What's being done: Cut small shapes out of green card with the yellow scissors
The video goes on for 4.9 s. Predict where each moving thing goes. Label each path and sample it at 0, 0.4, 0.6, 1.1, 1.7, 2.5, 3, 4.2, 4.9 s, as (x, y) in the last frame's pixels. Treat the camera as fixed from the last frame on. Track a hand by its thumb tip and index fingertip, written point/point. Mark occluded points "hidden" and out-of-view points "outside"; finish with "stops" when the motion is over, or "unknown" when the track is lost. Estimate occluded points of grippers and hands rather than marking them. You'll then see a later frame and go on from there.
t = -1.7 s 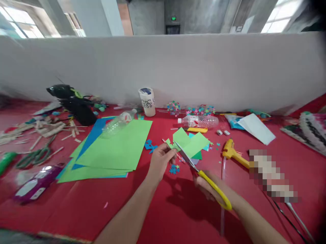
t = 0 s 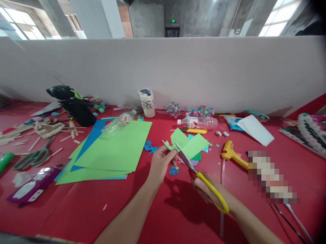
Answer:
small light green card piece: (178, 140) (176, 139) (176, 139) (175, 140) (175, 139) (175, 140) (175, 139) (178, 145) (179, 148)

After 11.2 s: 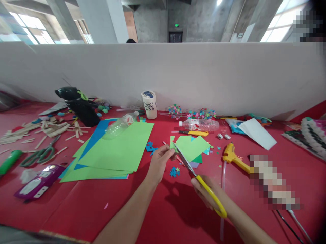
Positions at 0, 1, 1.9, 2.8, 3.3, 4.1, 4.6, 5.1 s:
small light green card piece: (181, 144) (174, 143) (174, 146) stops
left hand: (174, 150)/(176, 154) (174, 150)/(171, 150) (175, 151)/(174, 152) (174, 151)/(172, 152) (175, 151)/(177, 150) (173, 150)/(174, 151) stops

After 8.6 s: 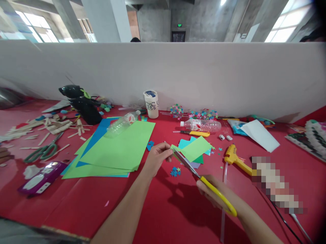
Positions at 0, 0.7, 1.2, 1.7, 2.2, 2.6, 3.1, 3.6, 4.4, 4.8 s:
right hand: (195, 181)/(204, 193) (193, 179)/(203, 192) (193, 177)/(199, 193) (192, 177)/(199, 193) (192, 178)/(197, 192) (193, 178)/(197, 193) (193, 178)/(198, 192) (191, 177)/(196, 192) (191, 177)/(201, 190) (190, 178)/(199, 191)

